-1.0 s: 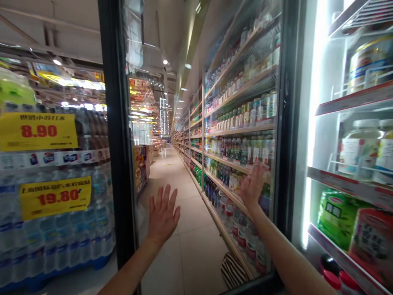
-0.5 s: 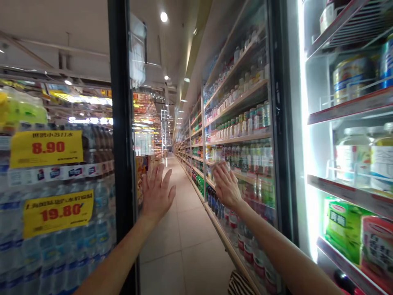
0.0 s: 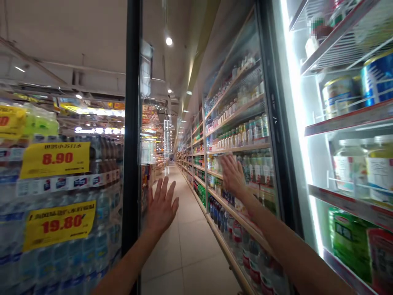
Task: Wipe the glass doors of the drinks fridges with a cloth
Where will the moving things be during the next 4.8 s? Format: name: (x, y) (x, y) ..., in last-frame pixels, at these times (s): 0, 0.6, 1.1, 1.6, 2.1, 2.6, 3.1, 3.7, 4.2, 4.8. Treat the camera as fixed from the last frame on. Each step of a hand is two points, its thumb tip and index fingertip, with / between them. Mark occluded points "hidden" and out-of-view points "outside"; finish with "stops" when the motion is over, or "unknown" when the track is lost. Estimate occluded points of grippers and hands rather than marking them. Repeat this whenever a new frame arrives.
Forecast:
small pale wiping cloth: (228, 166) (232, 166) (216, 164) (223, 166) (196, 194) (234, 194) (206, 221) (226, 223) (239, 212) (235, 214)
left hand: (175, 196)/(175, 182) (175, 197)/(175, 182) (176, 198)/(175, 181) (176, 198)/(175, 183) (176, 202)/(176, 186) (180, 217)/(178, 199) (181, 235)/(180, 215) (178, 253)/(180, 232) stops
right hand: (223, 173)/(219, 159) (229, 174)/(226, 160) (211, 174)/(206, 160) (215, 178)/(215, 162) (201, 203)/(191, 191) (221, 208)/(222, 192) (208, 235)/(201, 217) (217, 237)/(214, 221) (230, 222)/(235, 208) (231, 224)/(229, 209)

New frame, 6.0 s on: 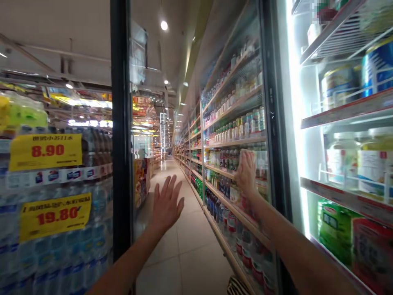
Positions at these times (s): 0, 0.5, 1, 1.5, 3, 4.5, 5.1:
small pale wiping cloth: (247, 161) (241, 141) (195, 150) (205, 146) (206, 154) (158, 159) (173, 197)
left hand: (182, 196)/(183, 181) (168, 169)/(166, 153) (168, 169)/(167, 154) (168, 169)/(167, 154) (169, 174)/(167, 158) (120, 192)/(126, 176) (151, 201)/(156, 186)
right hand: (238, 166)/(240, 152) (233, 146)/(236, 133) (197, 159)/(188, 146) (202, 157)/(195, 143) (200, 166)/(194, 151) (156, 178)/(146, 163) (178, 203)/(164, 194)

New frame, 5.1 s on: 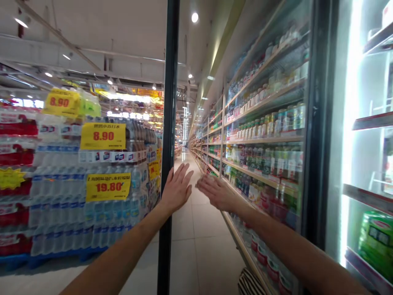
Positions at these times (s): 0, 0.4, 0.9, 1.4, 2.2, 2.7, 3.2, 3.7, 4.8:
small pale wiping cloth: (205, 184) (219, 165) (223, 183) (251, 174) (254, 181) (269, 186) (236, 199) (265, 196) (251, 199)
left hand: (189, 184)/(193, 172) (194, 183)/(197, 170) (204, 179)/(205, 165) (205, 180)/(205, 164) (207, 192)/(206, 174) (205, 193)/(206, 178) (205, 212)/(209, 198) stops
right hand: (209, 189)/(198, 180) (218, 178)/(211, 166) (223, 188)/(216, 178) (241, 183)/(239, 169) (244, 189)/(245, 175) (254, 192)/(261, 179) (237, 207)/(235, 193) (254, 202)/(259, 189) (247, 207)/(248, 194)

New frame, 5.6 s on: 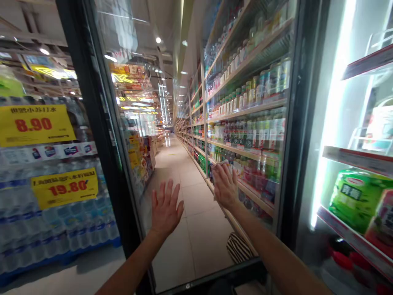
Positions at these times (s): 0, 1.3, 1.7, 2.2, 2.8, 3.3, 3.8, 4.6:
small pale wiping cloth: (222, 172) (234, 160) (233, 156) (226, 158) (258, 150) (266, 156) (230, 174) (230, 180)
left hand: (181, 199)/(179, 183) (180, 200)/(180, 185) (181, 200)/(180, 184) (180, 202)/(180, 186) (185, 169)/(182, 153) (184, 170)/(183, 152) (185, 186)/(185, 168) (182, 201)/(185, 184)
right hand: (217, 181)/(214, 167) (223, 171)/(227, 155) (223, 167)/(225, 150) (221, 166)/(218, 151) (247, 155)/(254, 140) (256, 161)/(263, 147) (226, 183)/(225, 169) (222, 188)/(223, 173)

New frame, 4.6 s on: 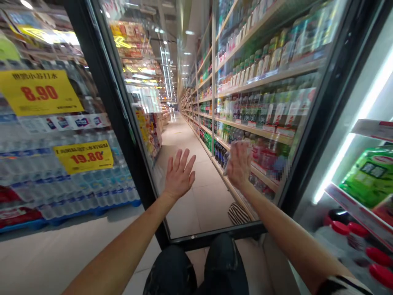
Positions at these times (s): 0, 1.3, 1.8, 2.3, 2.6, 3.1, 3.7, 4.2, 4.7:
small pale wiping cloth: (241, 153) (196, 167) (175, 130) (159, 99) (185, 110) (203, 136) (198, 114) (200, 121) (193, 124)
left hand: (193, 171)/(196, 156) (193, 171)/(204, 160) (178, 144)/(184, 128) (174, 119)/(176, 100) (191, 130)/(198, 112) (201, 141)/(212, 126) (200, 133)/(209, 117) (202, 133)/(214, 118) (194, 132)/(201, 113)
right hand: (232, 161)/(234, 147) (227, 136)/(227, 120) stops

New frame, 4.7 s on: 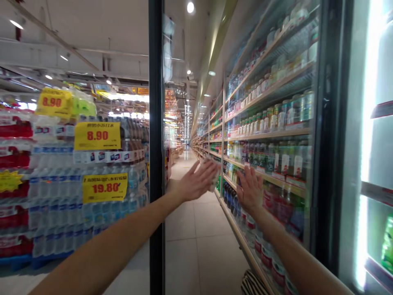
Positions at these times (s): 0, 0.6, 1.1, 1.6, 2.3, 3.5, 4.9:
small pale wiping cloth: (209, 174) (208, 165) (208, 184) (192, 157) (212, 211) (205, 199) (206, 187)
left hand: (209, 180)/(216, 166) (209, 180)/(216, 167) (204, 186)/(214, 175) (197, 168)/(197, 152) (208, 214)/(219, 205) (200, 210)/(212, 201) (204, 200)/(212, 189)

